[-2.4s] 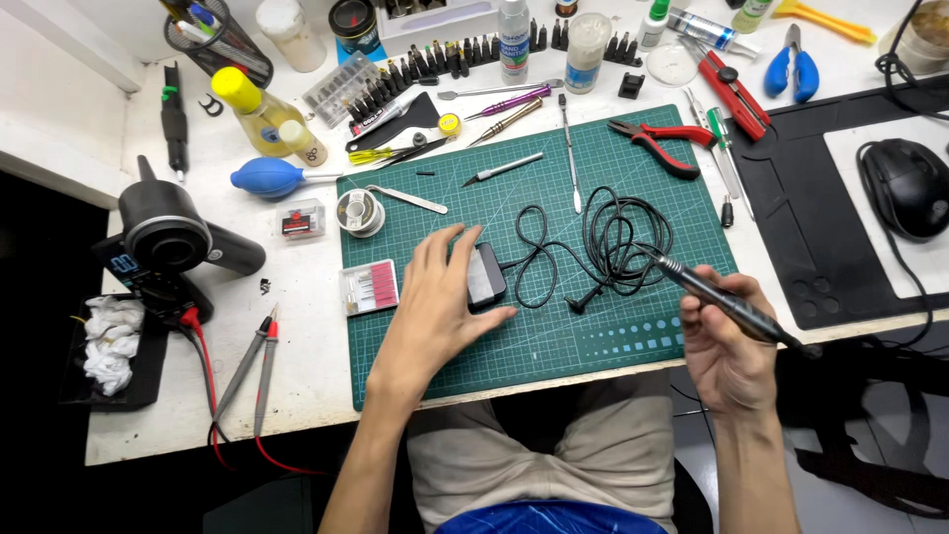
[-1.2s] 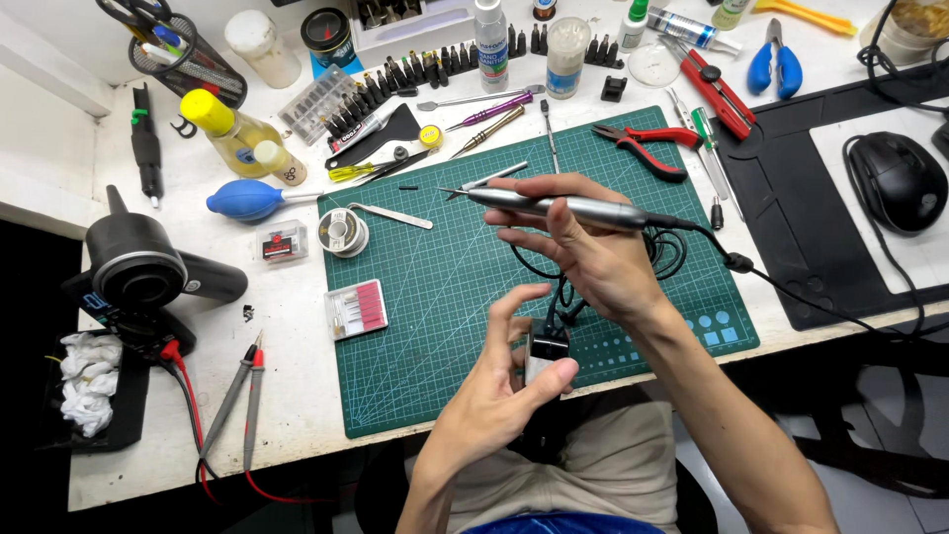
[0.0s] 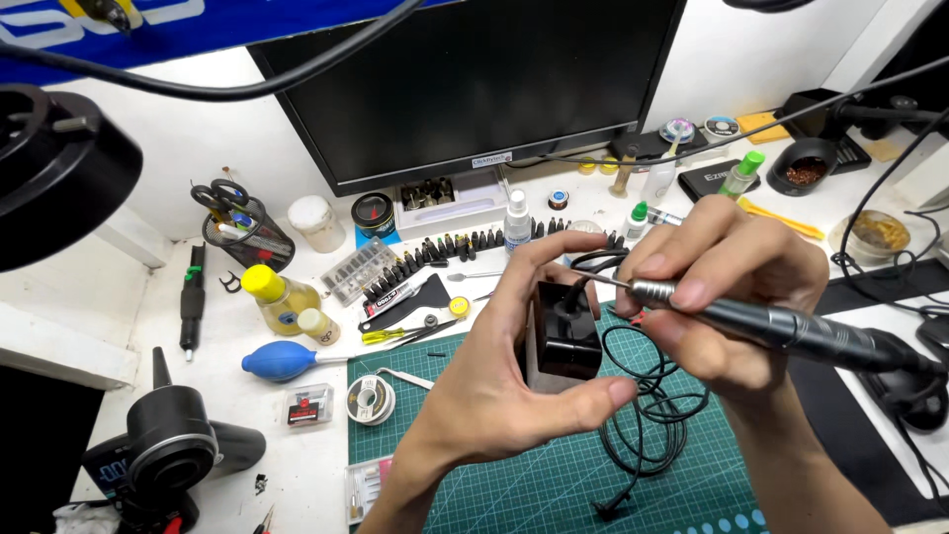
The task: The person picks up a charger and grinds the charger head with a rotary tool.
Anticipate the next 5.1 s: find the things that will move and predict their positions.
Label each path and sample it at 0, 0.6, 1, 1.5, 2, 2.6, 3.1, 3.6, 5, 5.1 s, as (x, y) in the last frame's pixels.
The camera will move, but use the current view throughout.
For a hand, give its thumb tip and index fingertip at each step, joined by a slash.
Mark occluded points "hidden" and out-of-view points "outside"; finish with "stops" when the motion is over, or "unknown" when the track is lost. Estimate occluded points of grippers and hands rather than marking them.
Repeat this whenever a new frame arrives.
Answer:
black power adapter with cable: (564, 335) (521, 333) (511, 331) stops
silver corded rotary tool: (771, 325) (700, 322) (684, 331) (674, 323) stops
left hand: (631, 390)/(602, 239) (566, 372)/(577, 250) (551, 364)/(565, 244) (551, 369)/(562, 246) (551, 368)/(564, 248) (547, 370)/(560, 244) (548, 369)/(555, 246) (549, 364)/(546, 242) (553, 369)/(559, 236) (555, 373)/(566, 235)
right hand: (653, 317)/(689, 299) (615, 331)/(629, 312) (597, 341)/(608, 326) (591, 336)/(601, 322) (590, 337)/(601, 318) (592, 337)/(604, 323) (591, 333)/(600, 319) (585, 334)/(602, 321) (589, 343)/(609, 333) (590, 342)/(609, 330)

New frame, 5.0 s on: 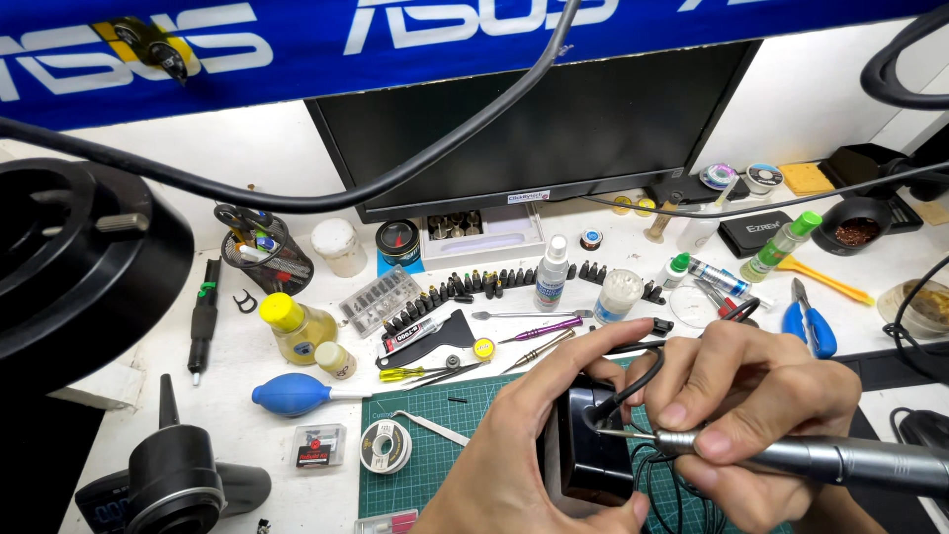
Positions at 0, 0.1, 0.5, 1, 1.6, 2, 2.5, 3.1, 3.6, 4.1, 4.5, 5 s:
black power adapter with cable: (590, 442) (590, 441) (589, 435) (582, 431) (579, 429) (579, 429) (579, 429) (582, 429) (580, 430) (570, 431) stops
silver corded rotary tool: (808, 457) (808, 456) (804, 447) (793, 434) (787, 428) (786, 426) (791, 427) (789, 420) (788, 423) (785, 432) (784, 431) (787, 438)
left hand: (653, 501)/(649, 323) (650, 499)/(654, 321) (641, 498)/(645, 323) (631, 489)/(636, 325) (632, 483)/(631, 334) (633, 482)/(631, 332) (633, 485)/(631, 335) (634, 491)/(627, 336) (633, 491)/(627, 337) (612, 490)/(649, 338) (615, 496)/(635, 433) (617, 504)/(657, 404)
right hand: (680, 454)/(714, 455) (684, 456)/(716, 451) (674, 439)/(705, 438) (670, 431)/(696, 420) (668, 423)/(693, 413) (667, 422)/(693, 410) (666, 424)/(692, 413) (672, 415)/(694, 399) (667, 416)/(691, 402) (657, 416)/(694, 410) (657, 419)/(696, 409) (658, 423)/(698, 416)

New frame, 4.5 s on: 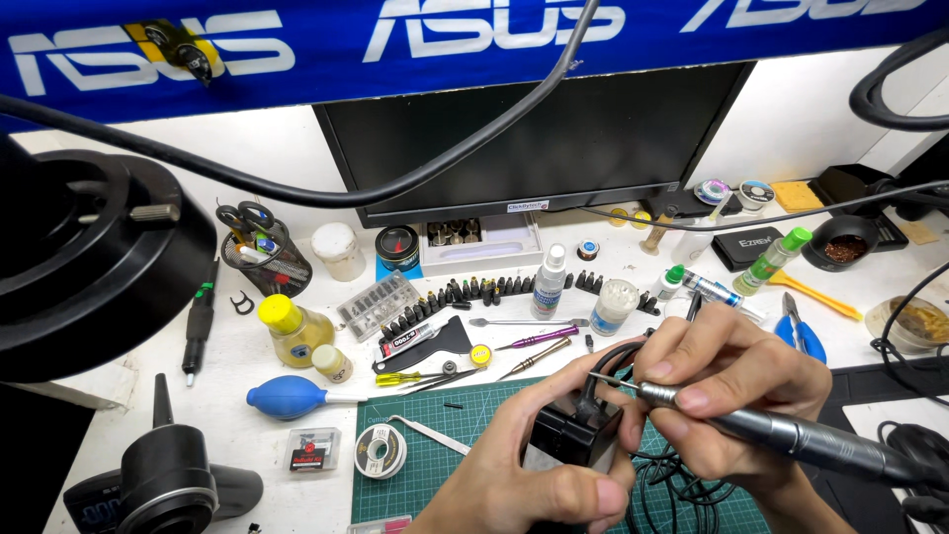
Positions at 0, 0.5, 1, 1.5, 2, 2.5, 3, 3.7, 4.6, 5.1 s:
black power adapter with cable: (574, 433) (574, 433) (577, 435) (576, 435) (578, 433) (579, 433) (578, 435) (580, 439) (579, 445) (598, 437)
silver corded rotary tool: (780, 432) (784, 438) (780, 442) (781, 442) (784, 440) (789, 438) (793, 439) (800, 442) (797, 447) (851, 429)
left hand: (619, 492)/(636, 434) (621, 498)/(658, 406) (632, 491)/(629, 335) (632, 491)/(627, 331) (630, 490)/(617, 327) (633, 489)/(607, 322) (636, 491)/(613, 324) (639, 498)/(619, 329) (637, 513)/(639, 345) (639, 485)/(555, 298)
right hand: (658, 421)/(696, 410) (659, 424)/(699, 416) (655, 426)/(686, 422) (654, 435)/(684, 428) (655, 431)/(686, 422) (664, 424)/(695, 415) (668, 428)/(705, 418) (672, 434)/(711, 418) (674, 433)/(714, 422) (734, 406)/(781, 393)

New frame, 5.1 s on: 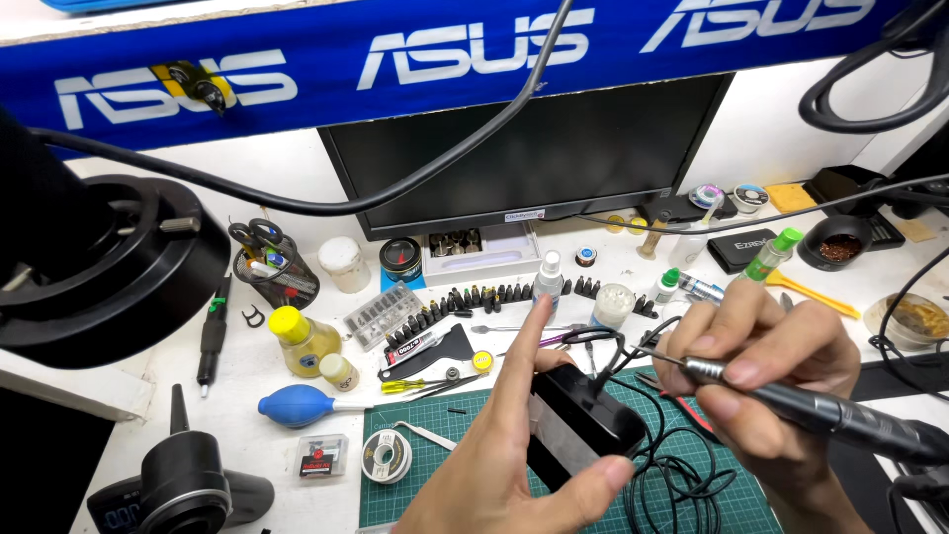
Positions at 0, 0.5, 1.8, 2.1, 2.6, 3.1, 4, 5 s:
black power adapter with cable: (581, 427) (542, 408) (570, 434) (567, 432) (563, 431) (563, 431) (563, 434) (570, 427)
silver corded rotary tool: (808, 408) (761, 485) (738, 479) (739, 479) (735, 477) (737, 478) (736, 477) (728, 486)
left hand: (618, 469)/(541, 299) (603, 393)/(549, 360) (608, 418)/(558, 399) (594, 412)/(558, 403) (592, 408)/(556, 400) (585, 411)/(554, 401) (572, 407)/(556, 401) (561, 431)/(566, 420)
right hand: (705, 393)/(744, 377) (658, 442)/(706, 449) (655, 457)/(701, 453) (655, 450)/(705, 449) (650, 450)/(699, 449) (653, 447)/(700, 446) (656, 445)/(701, 445) (647, 451)/(696, 455)

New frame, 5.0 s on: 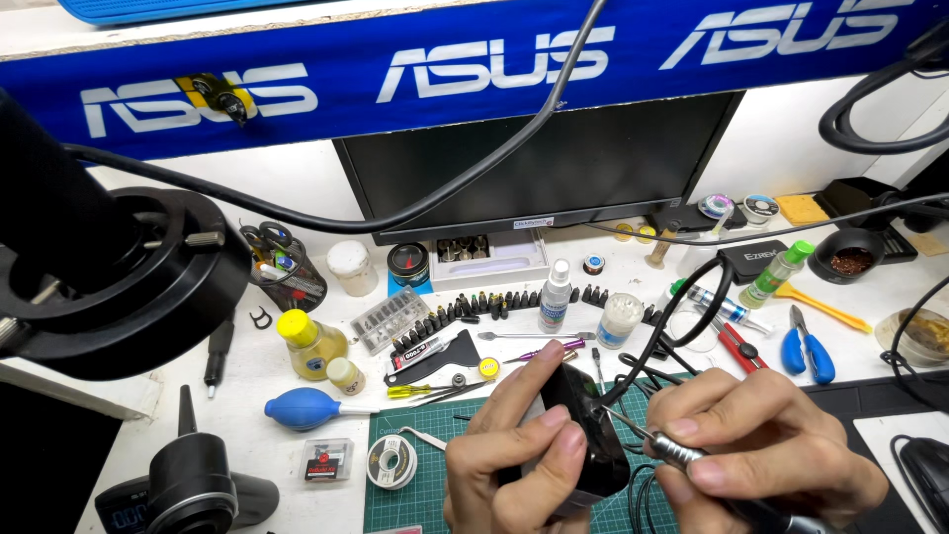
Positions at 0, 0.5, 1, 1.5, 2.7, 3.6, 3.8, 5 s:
black power adapter with cable: (583, 438) (580, 439) (554, 431) outside outside outside stops
silver corded rotary tool: (741, 501) (743, 501) outside outside outside outside outside outside
left hand: (573, 441)/(580, 431) (578, 435)/(576, 427) (587, 431)/(555, 389) outside/(535, 471) outside/(594, 485) outside/(584, 490) stops
right hand: (659, 463)/(710, 469) (661, 458)/(710, 466) (680, 507)/(712, 507) outside outside/(682, 532) outside outside outside

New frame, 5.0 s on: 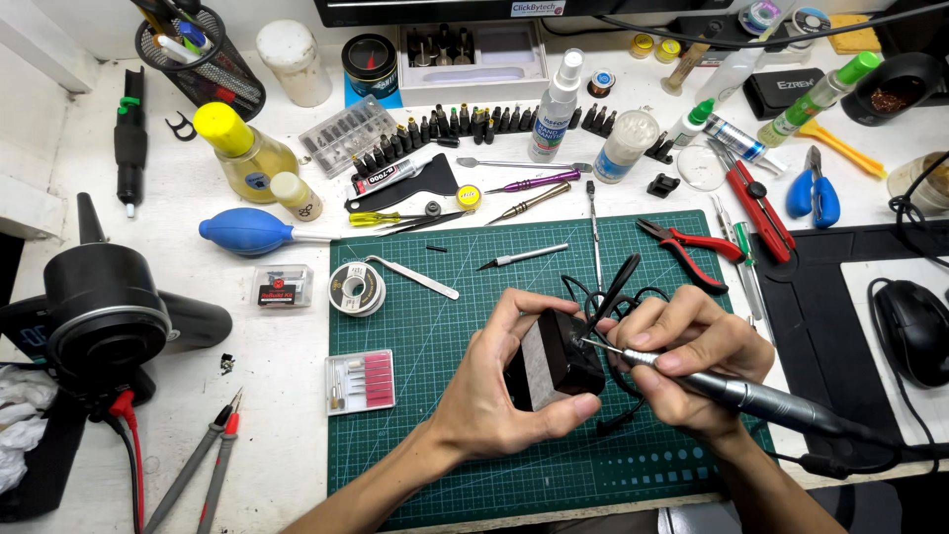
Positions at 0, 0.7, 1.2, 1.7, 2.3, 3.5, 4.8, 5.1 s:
silver corded rotary tool: (734, 395) (731, 395) (731, 393) (728, 395) (727, 399) (726, 428) (719, 412) (728, 401)
left hand: (591, 407)/(574, 314) (585, 405)/(579, 319) (583, 405)/(575, 318) (591, 407)/(576, 316) (592, 405)/(560, 303) (594, 387)/(545, 295) (598, 397)/(549, 298) (605, 410)/(559, 306)
right hand: (640, 370)/(669, 368) (635, 373)/(671, 370) (636, 369)/(667, 368) (631, 373)/(660, 368) (627, 379)/(658, 371) (620, 382)/(651, 381) (614, 375)/(649, 380) (627, 381)/(660, 378)

